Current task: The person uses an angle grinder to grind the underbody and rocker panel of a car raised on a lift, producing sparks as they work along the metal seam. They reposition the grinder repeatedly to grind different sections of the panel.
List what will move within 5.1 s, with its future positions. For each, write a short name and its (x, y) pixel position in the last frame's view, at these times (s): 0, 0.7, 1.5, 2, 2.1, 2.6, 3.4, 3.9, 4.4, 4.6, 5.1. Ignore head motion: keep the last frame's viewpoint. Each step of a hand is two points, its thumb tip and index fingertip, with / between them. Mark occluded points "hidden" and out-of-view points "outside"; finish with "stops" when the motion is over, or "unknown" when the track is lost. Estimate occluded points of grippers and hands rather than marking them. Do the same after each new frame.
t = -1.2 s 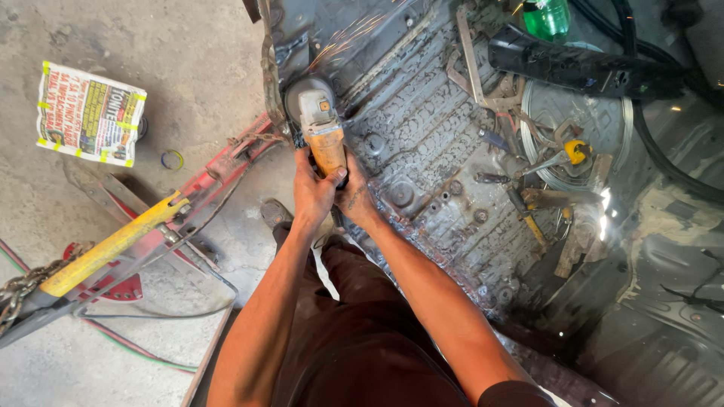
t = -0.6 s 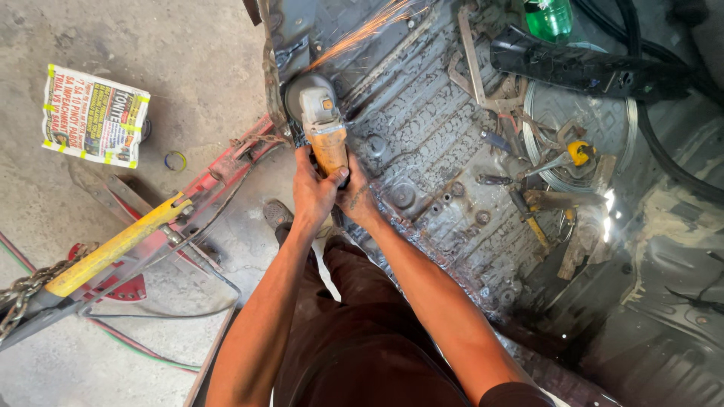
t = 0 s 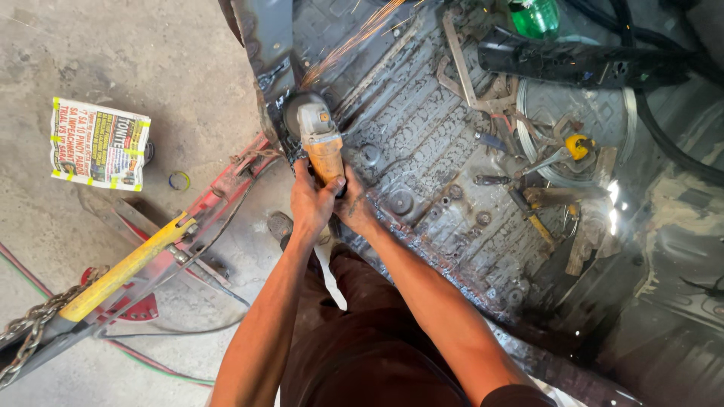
orange angle grinder: (320, 141) (324, 129) (350, 128) (313, 127) (315, 128) (313, 127) (283, 86) (281, 83) (281, 81) (284, 82) (287, 83)
left hand: (341, 180)/(313, 162) (340, 154)/(312, 138) (387, 239)/(382, 226) (357, 266)/(358, 246) (349, 266)/(352, 249) (316, 262)/(319, 252) (232, 327)/(234, 320) stops
right hand: (319, 190)/(331, 150) (330, 174)/(333, 141) (353, 176)/(362, 147) (324, 170)/(336, 124) (324, 172)/(337, 129) (321, 170)/(332, 130) (295, 131)/(306, 83) (289, 127)/(304, 82) (291, 126)/(307, 81) (293, 126)/(308, 81) (297, 127)/(309, 84)

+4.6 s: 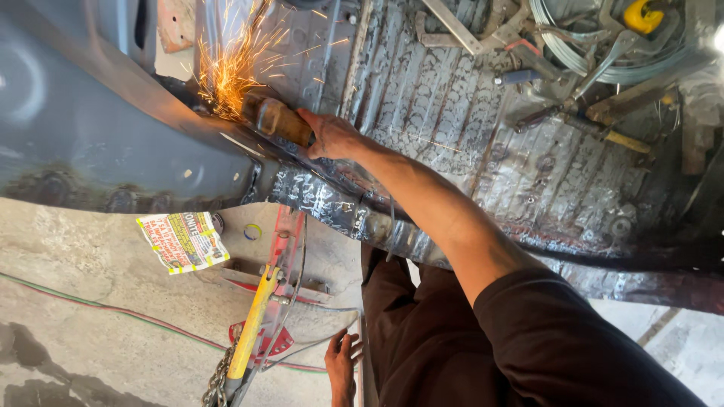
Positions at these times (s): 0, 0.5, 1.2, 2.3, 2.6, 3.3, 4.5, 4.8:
orange angle grinder: (279, 120) (282, 118) (295, 125) (290, 131) (292, 128) (313, 130) (324, 140) (322, 145)
right hand: (309, 155)/(299, 103) (312, 154)/(302, 105) (326, 162)/(315, 117) (322, 167)/(311, 115) (326, 162)/(315, 115) (349, 165)/(337, 121) (351, 175)/(343, 127) (354, 179)/(344, 131)

